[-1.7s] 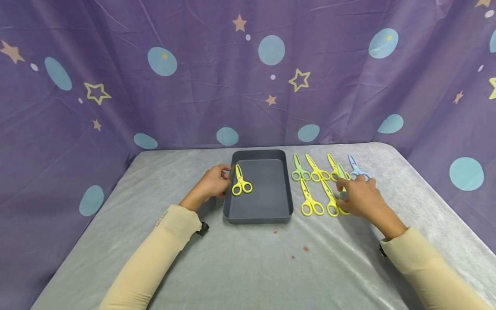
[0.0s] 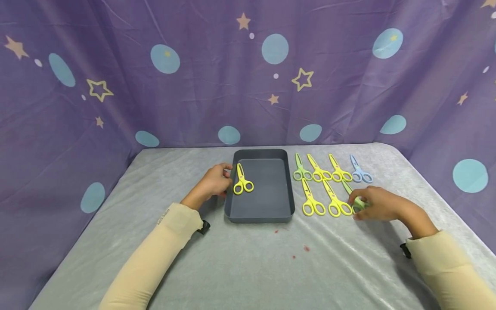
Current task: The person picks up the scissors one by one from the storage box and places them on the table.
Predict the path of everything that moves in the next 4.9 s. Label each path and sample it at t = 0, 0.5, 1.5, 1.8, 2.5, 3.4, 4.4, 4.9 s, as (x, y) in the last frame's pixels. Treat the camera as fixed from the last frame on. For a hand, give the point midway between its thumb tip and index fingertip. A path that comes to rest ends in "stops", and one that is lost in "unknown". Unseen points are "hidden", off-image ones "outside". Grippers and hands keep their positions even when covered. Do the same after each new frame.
yellow scissors: (243, 180) (243, 180) (243, 180) (243, 180) (243, 180) (252, 183) stops
right hand: (345, 212) (324, 192) (271, 180) (259, 178) (240, 189) (243, 196) stops

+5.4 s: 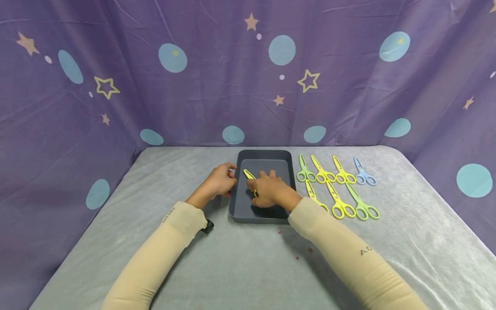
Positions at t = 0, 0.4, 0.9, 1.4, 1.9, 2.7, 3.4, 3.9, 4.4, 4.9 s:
yellow scissors: (253, 181) (253, 181) (254, 180) (255, 176) (260, 175) (278, 171) (298, 168) (314, 170) (335, 176) (358, 182)
right hand: (246, 198) (248, 199) (249, 199) (248, 197) (252, 195) (270, 189) (291, 187) (306, 189) (327, 194) (348, 199)

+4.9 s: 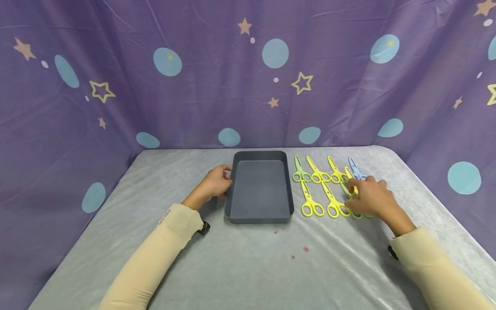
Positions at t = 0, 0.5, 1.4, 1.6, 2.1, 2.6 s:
yellow scissors: (353, 182) (370, 188) (376, 199) stops
right hand: (343, 198) (361, 206) (367, 215) stops

